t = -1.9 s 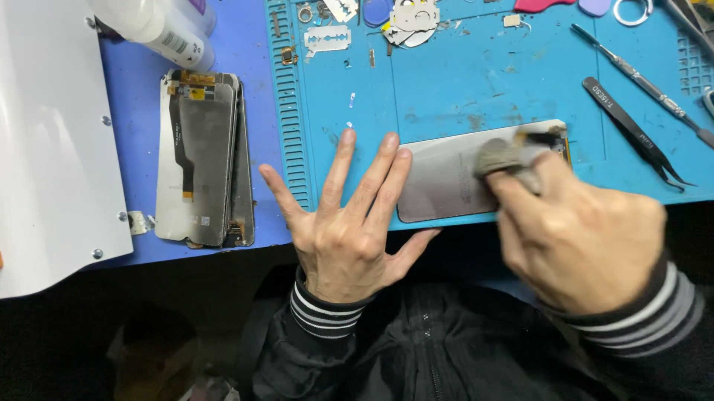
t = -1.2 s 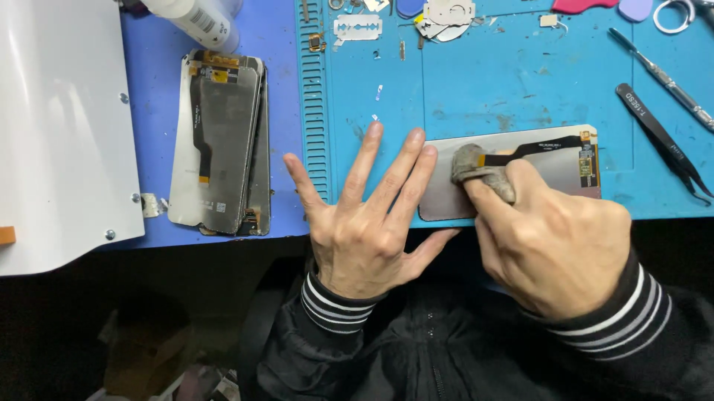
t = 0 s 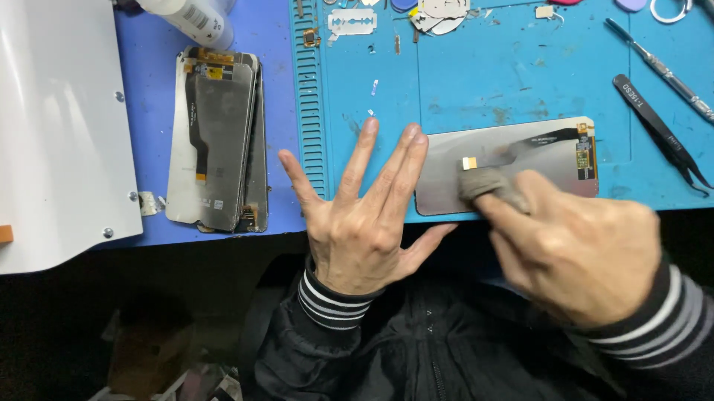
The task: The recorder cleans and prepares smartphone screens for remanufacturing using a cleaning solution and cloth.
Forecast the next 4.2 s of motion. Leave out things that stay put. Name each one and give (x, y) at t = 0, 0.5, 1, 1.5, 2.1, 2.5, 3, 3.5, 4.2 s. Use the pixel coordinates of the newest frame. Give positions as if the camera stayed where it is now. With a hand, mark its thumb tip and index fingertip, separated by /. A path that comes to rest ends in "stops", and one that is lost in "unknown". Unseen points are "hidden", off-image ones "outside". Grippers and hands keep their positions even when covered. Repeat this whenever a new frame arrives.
gray cleaning cloth: (486, 187) (471, 199) (488, 192) (529, 200) (539, 169) (488, 168) (464, 154) (474, 140) (464, 177)
left hand: (460, 216)/(423, 138) (462, 216)/(422, 137) (460, 216)/(422, 137) (460, 220)/(422, 138) (462, 217)/(421, 138) (456, 218)/(422, 137) (445, 222)/(420, 136) (454, 218)/(396, 136) (455, 216)/(395, 134)
right hand: (494, 208)/(482, 184) (488, 227)/(467, 200) (507, 234)/(488, 197) (532, 232)/(498, 208) (544, 204)/(520, 190) (499, 197)/(486, 167) (483, 185)/(469, 156) (472, 181)/(469, 167) (463, 213)/(452, 192)

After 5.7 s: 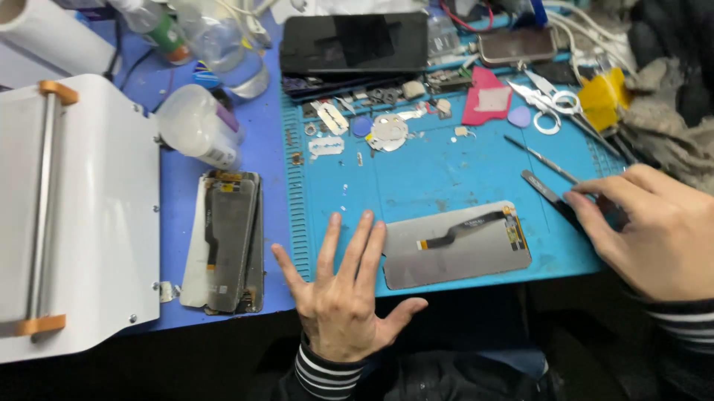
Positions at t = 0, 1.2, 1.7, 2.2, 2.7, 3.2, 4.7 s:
metal scalpel: (563, 175) (619, 205) (597, 181) (599, 194) (576, 202) (592, 214) (570, 204)
left hand: (432, 301)/(382, 224) (481, 273)/(434, 196) (490, 260)/(449, 204) (499, 244)/(495, 228) stops
right hand: (572, 188)/(577, 181) (585, 193)/(587, 186) (613, 179)/(594, 180) (612, 194)/(589, 194) (566, 202)/(550, 213) (580, 220)/(553, 223) (544, 200)/(531, 216)

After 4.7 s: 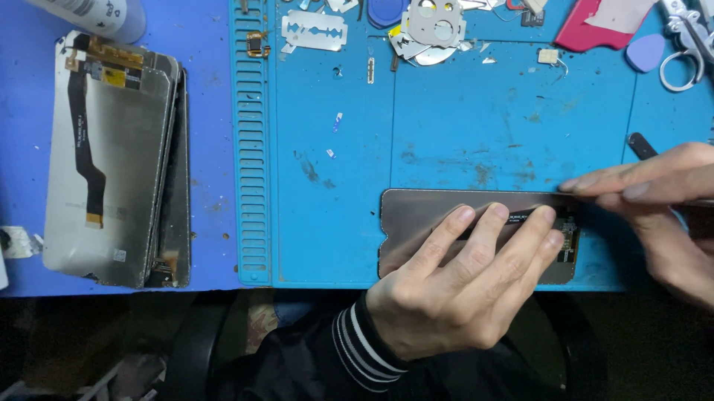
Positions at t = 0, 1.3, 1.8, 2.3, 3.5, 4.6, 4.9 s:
metal scalpel: (647, 200) (641, 196) (644, 197) (653, 197) (648, 186) stops
right hand: (603, 183)/(572, 196) (598, 189)/(574, 196) (598, 188)/(566, 193) (626, 193)/(583, 198) (643, 173)/(607, 173) (606, 180)/(578, 193) (598, 184)/(570, 191)

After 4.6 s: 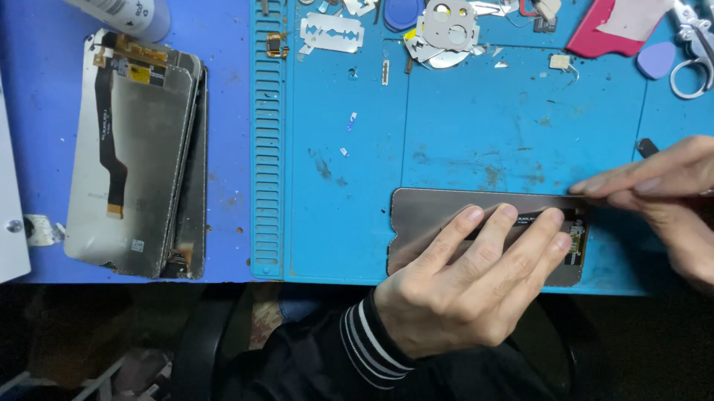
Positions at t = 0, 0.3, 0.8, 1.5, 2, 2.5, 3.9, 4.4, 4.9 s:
metal scalpel: (658, 196) (655, 193) (660, 198) (661, 190) (664, 195) (649, 196) (639, 179) (649, 185) (623, 186)
left hand: (558, 262)/(563, 233) (558, 263)/(563, 233) (559, 264)/(564, 235) (559, 263)/(568, 231) (560, 264)/(569, 232) (560, 264)/(567, 231) (557, 260)/(566, 230) (553, 262)/(565, 232) (542, 268)/(559, 231)
right hand: (612, 186)/(585, 198) (604, 190)/(577, 197) (612, 191)/(582, 198) (618, 176)/(590, 188) (613, 185)/(586, 192) (589, 188)/(569, 198) (601, 191)/(587, 189) (589, 185)/(564, 193) (562, 193)/(565, 190)

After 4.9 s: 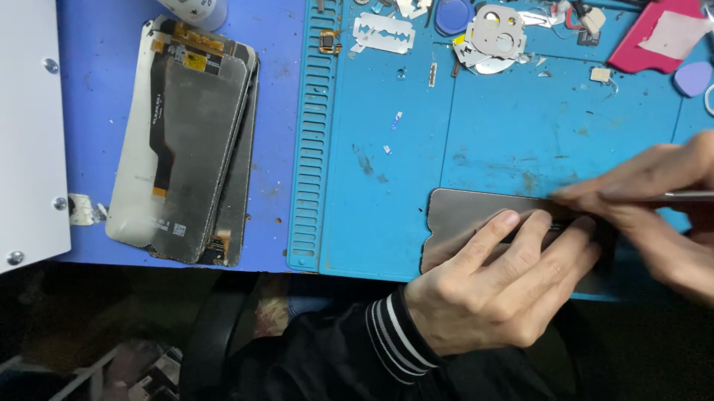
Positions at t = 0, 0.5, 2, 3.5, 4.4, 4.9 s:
metal scalpel: (653, 198) (632, 190) (654, 202) (619, 192) (585, 183) (538, 175)
left hand: (579, 272)/(594, 237) (573, 274)/(589, 234) (581, 259)/(585, 241) (556, 276)/(568, 257) (547, 280)/(561, 258) (539, 276)/(555, 260)
right hand: (591, 202)/(594, 200) (584, 190)/(600, 190) (617, 193)/(587, 203) (566, 203)/(564, 196) (527, 187)/(546, 189) (508, 176)/(529, 173)

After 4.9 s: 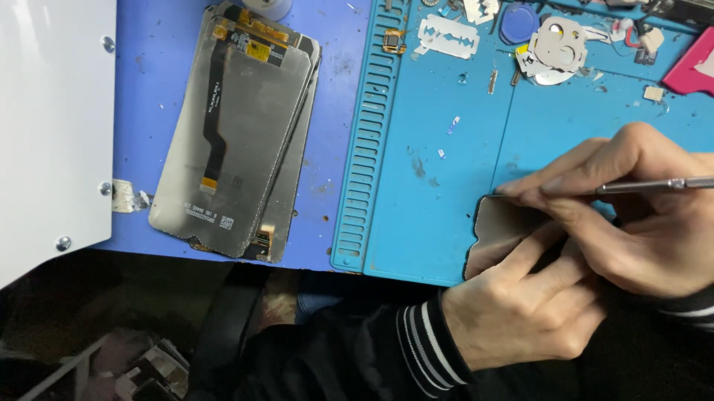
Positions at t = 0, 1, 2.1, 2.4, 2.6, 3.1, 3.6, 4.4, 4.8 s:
metal scalpel: (608, 188) (706, 214) (694, 197) (666, 199) (656, 194) (645, 197) (646, 197) (636, 196) (646, 181)
phone screen panel with flex cable: (557, 251) (557, 251) (601, 258) stops
left hand: (601, 289)/(610, 272) (630, 333)/(661, 293) (598, 271)/(576, 281) (594, 272)/(577, 280) (590, 279)/(579, 274) (568, 293)/(568, 278) (564, 294)/(564, 279) stops
right hand: (573, 187)/(598, 186) (636, 208)/(607, 211) (617, 191)/(648, 199) (587, 191)/(634, 206) (581, 185)/(621, 201) (572, 176)/(558, 198) (573, 175)/(563, 201) (562, 175)/(558, 218) (588, 185)/(557, 188)

